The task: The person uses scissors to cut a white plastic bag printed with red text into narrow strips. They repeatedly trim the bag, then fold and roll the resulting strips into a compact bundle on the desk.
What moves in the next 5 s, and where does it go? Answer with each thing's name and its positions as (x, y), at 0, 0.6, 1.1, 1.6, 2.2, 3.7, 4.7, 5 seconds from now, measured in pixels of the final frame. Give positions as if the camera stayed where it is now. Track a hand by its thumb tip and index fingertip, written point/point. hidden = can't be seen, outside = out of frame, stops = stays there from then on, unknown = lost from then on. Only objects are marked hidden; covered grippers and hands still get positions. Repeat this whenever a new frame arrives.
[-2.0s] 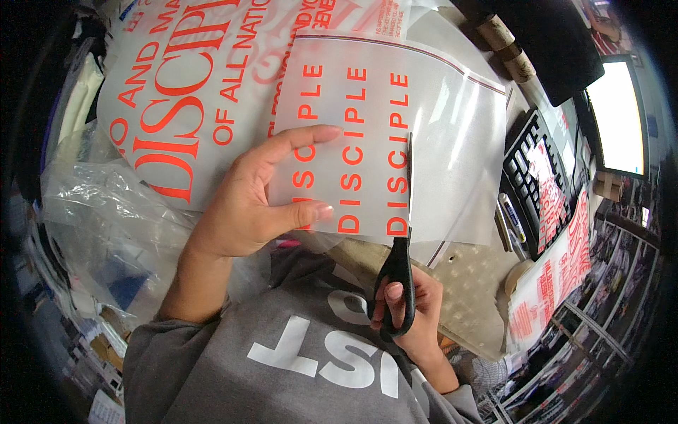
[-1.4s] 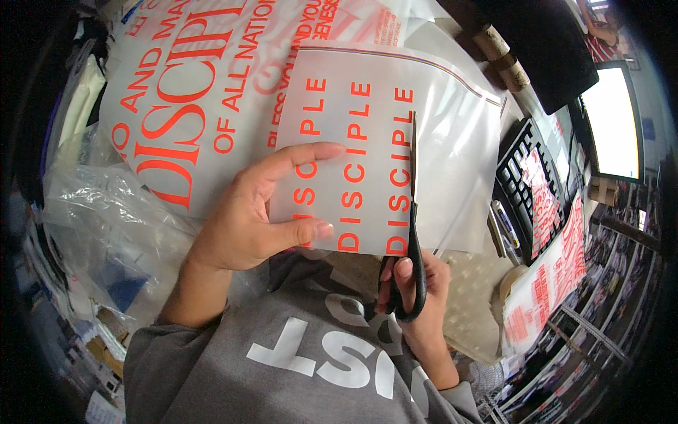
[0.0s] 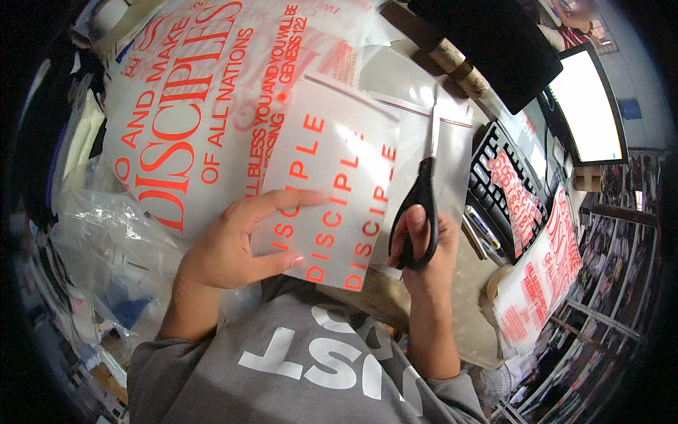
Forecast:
black-handled scissors: (428, 170) (517, 193) (518, 197) (462, 192) (478, 188) (485, 180) (499, 168) (496, 157)
translucent plastic sheet with red DISCIPLE text: (337, 201) (383, 148) (434, 144) (443, 20) (462, 75) (471, 92) (470, 89) (458, 83)
left hand: (296, 264)/(319, 202) (299, 181)/(302, 110) (446, 206)/(435, 132) (479, 88)/(463, 15) (483, 145)/(481, 69) (490, 163)/(490, 96) (485, 161)/(492, 96) (471, 150)/(481, 96)
right hand: (410, 209)/(398, 223) (473, 189)/(476, 195) (475, 200)/(474, 202) (466, 255)/(415, 222) (467, 248)/(434, 231) (456, 213)/(444, 228) (473, 191)/(453, 210) (478, 181)/(454, 202)

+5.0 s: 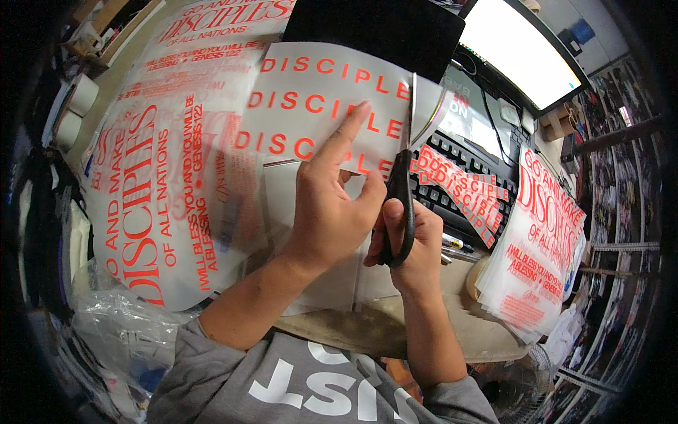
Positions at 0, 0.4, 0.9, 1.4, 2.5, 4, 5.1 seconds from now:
black-handled scissors: (403, 162) (365, 187) (371, 194) (396, 230) (404, 232) (402, 228) (436, 214)
translucent plastic sheet with red DISCIPLE text: (328, 108) (271, 81) (276, 62) (313, 84) (353, 117) (352, 119) (391, 153)
left hand: (371, 167)/(359, 108) (310, 120)/(302, 108) (299, 114)/(283, 65) (318, 140)/(298, 61) (346, 177)/(338, 81) (349, 182)/(336, 81) (381, 218)/(379, 115)
right hand: (384, 198)/(375, 224) (362, 215)/(347, 246) (365, 229)/(360, 254) (396, 272)/(372, 270) (389, 284)/(382, 278) (375, 279)/(385, 285) (419, 262)/(398, 265)

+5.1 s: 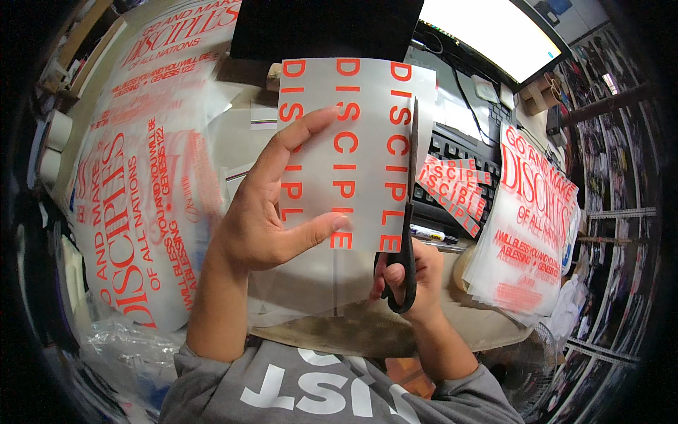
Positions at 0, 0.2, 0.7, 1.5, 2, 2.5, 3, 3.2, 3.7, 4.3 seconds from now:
black-handled scissors: (407, 212) (409, 210) (417, 201) (392, 203) (389, 204) (443, 183) (441, 206) (407, 195) (333, 305) (318, 277)
translucent plastic sheet with red DISCIPLE text: (344, 155) (346, 155) (359, 169) (340, 195) (268, 215) (322, 231) (342, 171) (295, 174) (297, 173) (300, 177)
left hand: (342, 225)/(328, 115) (344, 228)/(331, 119) (347, 238)/(344, 130) (341, 260)/(329, 158) (257, 256)/(265, 170) (278, 227)/(286, 135) (325, 230)/(292, 188) (269, 199)/(245, 181) (280, 223)/(271, 175) (290, 240)/(279, 182)
right hand: (388, 268)/(374, 267) (372, 267)/(369, 260) (387, 254)/(376, 253) (376, 252)/(367, 266) (364, 233)/(368, 245) (384, 226)/(394, 220) (396, 222)/(395, 224) (369, 233)/(362, 240) (348, 347)/(340, 345) (315, 330)/(321, 324)

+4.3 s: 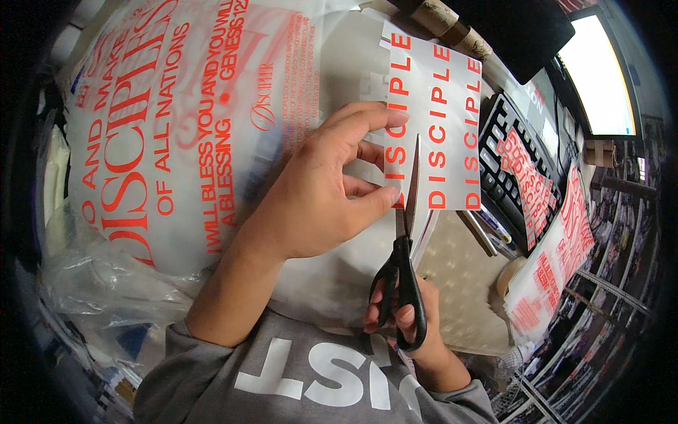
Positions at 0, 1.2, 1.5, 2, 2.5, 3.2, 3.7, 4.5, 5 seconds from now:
black-handled scissors: (403, 246) (400, 246) (397, 246) (402, 253) (410, 230) (408, 220) (407, 218) (418, 185) (517, 173)
translucent plastic sheet with red DISCIPLE text: (438, 127) (439, 128) (432, 131) (426, 139) (433, 153) (431, 152) (429, 149) (433, 154) (436, 154)
narrow plastic strip with red DISCIPLE text: hidden hidden hidden (389, 146) (398, 165) (398, 164) (396, 161) (404, 168) (397, 205)
left hand: (393, 193)/(404, 120) (397, 199)/(408, 121) (397, 191)/(406, 115) (393, 158)/(398, 109) (397, 180)/(409, 119) (395, 178)/(412, 100) (395, 178)/(408, 98) (398, 190)/(412, 111) (385, 221)/(420, 136)
right hand: (403, 313)/(376, 297) (375, 296)/(375, 303) (371, 296)/(377, 308) (389, 316)/(375, 307) (394, 280)/(374, 280) (380, 276)/(376, 282) (375, 272)/(377, 284) (390, 237)/(383, 251) (452, 203)/(465, 193)

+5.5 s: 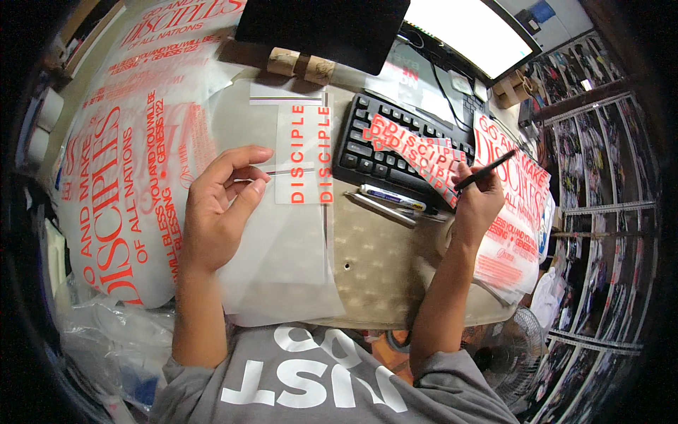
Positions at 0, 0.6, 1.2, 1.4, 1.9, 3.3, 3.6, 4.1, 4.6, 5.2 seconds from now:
black-handled scissors: (482, 172) (506, 171) (339, 204) (329, 208) (341, 208) (345, 208) (345, 206) (344, 209) (349, 198) (353, 201)
translucent plastic sheet with red DISCIPLE text: (300, 154) (297, 153) (254, 77) (252, 79) (305, 105) (307, 104) (308, 103) (297, 108) (315, 122) (317, 125)
narrow plastic strip with red DISCIPLE text: (432, 161) (417, 155) stops
left hand: (258, 187)/(267, 153) (288, 163)/(276, 133) (254, 102)/(231, 67) (261, 111)/(237, 67) (308, 166)/(289, 88) (313, 165)/(290, 84) (313, 165)/(290, 86) (296, 141)/(280, 82) (305, 148)/(295, 88) (305, 155)/(296, 91)
right hand: (461, 162)/(466, 169) (488, 175)/(476, 175) (335, 246)/(338, 257) (340, 248)/(330, 261) (333, 261)/(334, 259) (323, 262)/(341, 263) (322, 259)/(343, 264) (320, 260)/(347, 267) (331, 254)/(343, 258) (325, 257)/(342, 261)

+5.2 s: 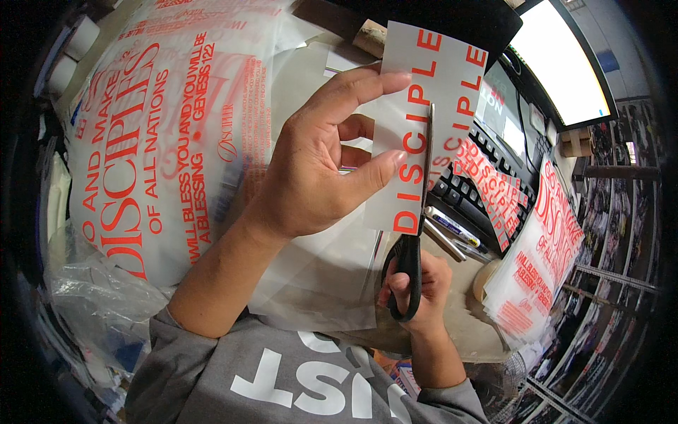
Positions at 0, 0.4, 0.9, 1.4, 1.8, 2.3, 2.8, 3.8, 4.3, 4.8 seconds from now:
black-handled scissors: (420, 220) (431, 207) (431, 199) (436, 184) (432, 162) (486, 177) (491, 194) (409, 209) (398, 212) (400, 209)
translucent plastic sheet with red DISCIPLE text: (416, 129) (428, 146) (426, 147) (421, 146) (402, 150) (362, 236) (407, 136) (343, 43) (388, 77) (395, 82)
narrow plastic strip with red DISCIPLE text: (461, 127) (476, 128) (473, 101) (468, 102) (450, 88) (427, 72) stops
left hand: (393, 160)/(403, 80) (404, 173)/(422, 91) (407, 175)/(424, 93) (403, 177)/(421, 90) (385, 171)/(409, 100) (363, 234)/(398, 207) (411, 181)/(397, 143) (343, 102)/(339, 41) (367, 145)/(381, 69) (373, 159)/(389, 73)
right hand: (377, 277)/(388, 279) (391, 260)/(394, 266) (387, 253)/(393, 262) (397, 227)/(388, 231) (408, 221)/(401, 234) (426, 220)/(443, 209) (439, 203)/(432, 205) (416, 271)/(377, 254) (381, 278)/(374, 262) (378, 277)/(376, 259)

